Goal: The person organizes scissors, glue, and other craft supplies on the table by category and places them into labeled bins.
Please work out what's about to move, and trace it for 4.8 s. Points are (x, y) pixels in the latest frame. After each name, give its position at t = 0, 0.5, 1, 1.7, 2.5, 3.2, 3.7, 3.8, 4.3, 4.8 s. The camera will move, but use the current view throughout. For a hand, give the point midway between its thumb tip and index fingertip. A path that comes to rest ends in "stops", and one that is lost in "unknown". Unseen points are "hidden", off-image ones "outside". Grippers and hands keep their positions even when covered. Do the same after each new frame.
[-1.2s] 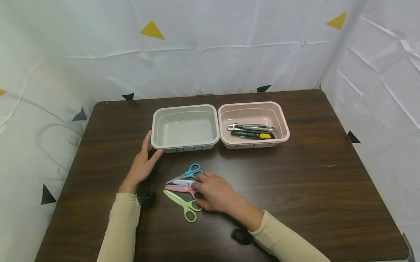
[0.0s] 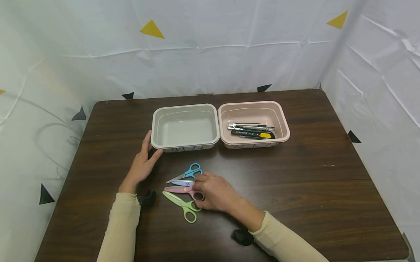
pink scissors: (186, 190) (186, 186) (185, 174) (182, 143) (183, 134) (184, 138) stops
right hand: (197, 192) (198, 189) (198, 179) (194, 150) (192, 139) (189, 137) (189, 136) (189, 135) (194, 133) (193, 131)

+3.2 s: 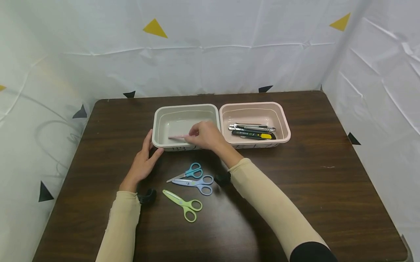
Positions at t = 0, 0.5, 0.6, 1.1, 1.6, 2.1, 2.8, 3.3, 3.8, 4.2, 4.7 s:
right hand: (190, 137) (190, 136) (190, 134) (195, 133) (194, 131) (195, 130) (190, 126) (187, 129) (185, 159) (197, 180) (200, 186)

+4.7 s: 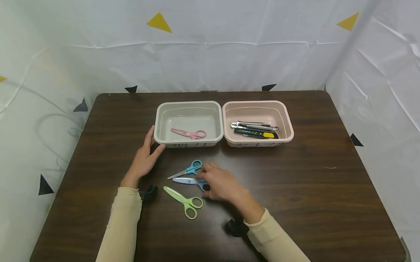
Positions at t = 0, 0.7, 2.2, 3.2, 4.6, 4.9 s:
pale lavender-blue scissors: (194, 181) (194, 183) (195, 187) (192, 181) (190, 123) (190, 125)
right hand: (201, 183) (202, 183) (206, 188) (203, 183) (195, 127) (193, 130)

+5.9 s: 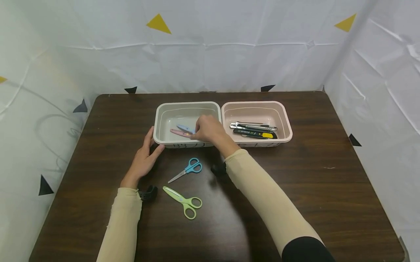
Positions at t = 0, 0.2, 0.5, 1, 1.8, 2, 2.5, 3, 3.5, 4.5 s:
right hand: (196, 137) (197, 137) (197, 138) (197, 136) (196, 128) (195, 128) (191, 135) (188, 148) (186, 168) (191, 169)

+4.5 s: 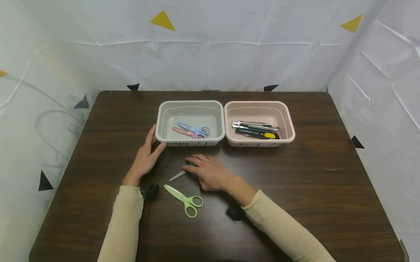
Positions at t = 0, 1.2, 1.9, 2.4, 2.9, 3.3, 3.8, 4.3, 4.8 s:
teal-handled metal scissors: (186, 170) (190, 172) (192, 174) (193, 173) (189, 166) (189, 147) (191, 128) (194, 125) (195, 126)
right hand: (192, 168) (199, 170) (202, 174) (203, 174) (198, 167) (197, 150) (196, 132) (198, 128) (201, 130)

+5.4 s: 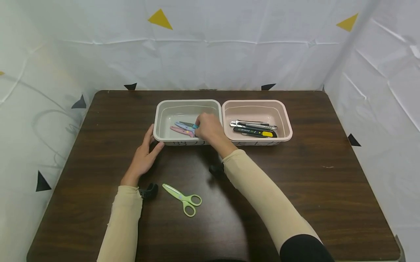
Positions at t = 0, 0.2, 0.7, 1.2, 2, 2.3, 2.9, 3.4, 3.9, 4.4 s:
right hand: (200, 128) (200, 128) (199, 127) (198, 124) (195, 133) (191, 139) (181, 171) (187, 195) stops

